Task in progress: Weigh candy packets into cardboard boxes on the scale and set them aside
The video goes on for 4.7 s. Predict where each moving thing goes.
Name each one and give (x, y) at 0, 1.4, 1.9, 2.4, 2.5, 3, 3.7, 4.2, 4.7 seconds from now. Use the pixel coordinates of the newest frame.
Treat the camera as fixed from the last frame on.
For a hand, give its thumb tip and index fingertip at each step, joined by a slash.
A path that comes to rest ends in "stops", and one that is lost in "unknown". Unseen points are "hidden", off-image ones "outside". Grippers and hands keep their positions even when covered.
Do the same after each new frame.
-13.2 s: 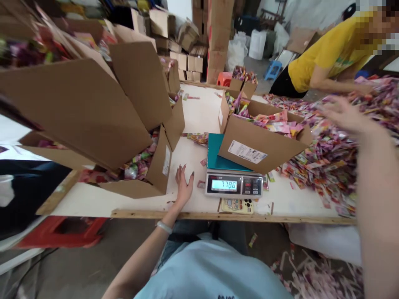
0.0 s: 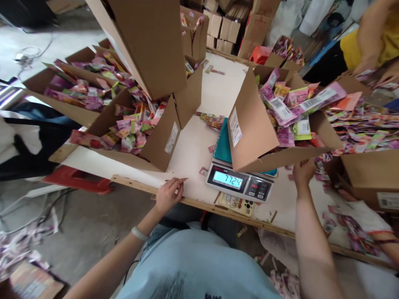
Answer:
large open cardboard box of candy: (284, 123) (161, 37) (119, 24) (49, 2) stops
small labelled cardboard box of candy: hidden hidden (338, 147) (289, 146) (286, 144) (275, 134) stops
left hand: (181, 184)/(186, 180) (87, 93)/(93, 84) unknown
right hand: (296, 159)/(298, 158) outside unknown

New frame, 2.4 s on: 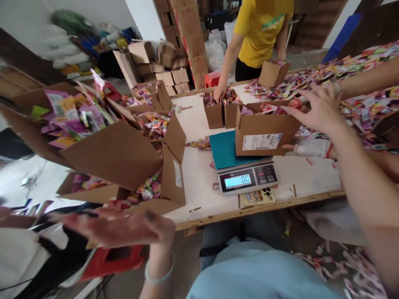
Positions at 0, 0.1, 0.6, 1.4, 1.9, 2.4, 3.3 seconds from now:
small labelled cardboard box of candy: (265, 130) (262, 130) (246, 128) stops
right hand: (283, 110)/(292, 93) (279, 113)/(282, 101) (263, 121)/(275, 94) (292, 142)/(297, 133) (279, 114)/(286, 104) (285, 138)/(283, 139) (292, 128)/(295, 122)

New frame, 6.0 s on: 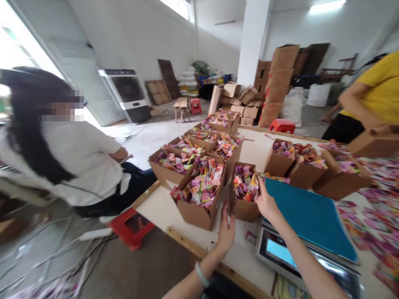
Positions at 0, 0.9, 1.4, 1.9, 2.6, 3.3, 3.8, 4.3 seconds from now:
large labelled cardboard box of candy: (201, 193) (200, 202) (199, 205) (144, 191) (119, 145) hidden hidden hidden
open cardboard box of candy: (226, 152) (226, 152) (226, 152) (226, 152) (226, 152) (220, 178) (182, 130) (184, 125)
left hand: (230, 217)/(226, 206) (187, 231)/(185, 219) (169, 220)/(167, 221) (135, 232)/(118, 222) (214, 193)/(210, 188) (192, 203)/(203, 199) unknown
right hand: (259, 196)/(260, 182) (212, 210)/(235, 185) unknown

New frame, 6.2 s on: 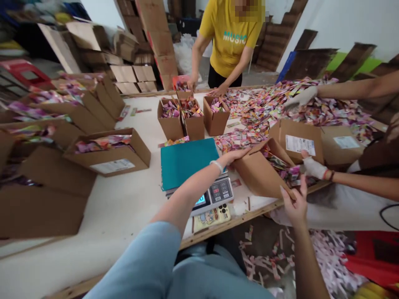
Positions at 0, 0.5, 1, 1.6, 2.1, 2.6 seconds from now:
plain cardboard box of candy: (267, 169) (193, 149) stops
right hand: (283, 190)/(286, 199) (208, 147)/(210, 144) (225, 159)/(231, 151) (246, 160)/(245, 157) (220, 92)/(212, 79) (231, 156)/(237, 145)

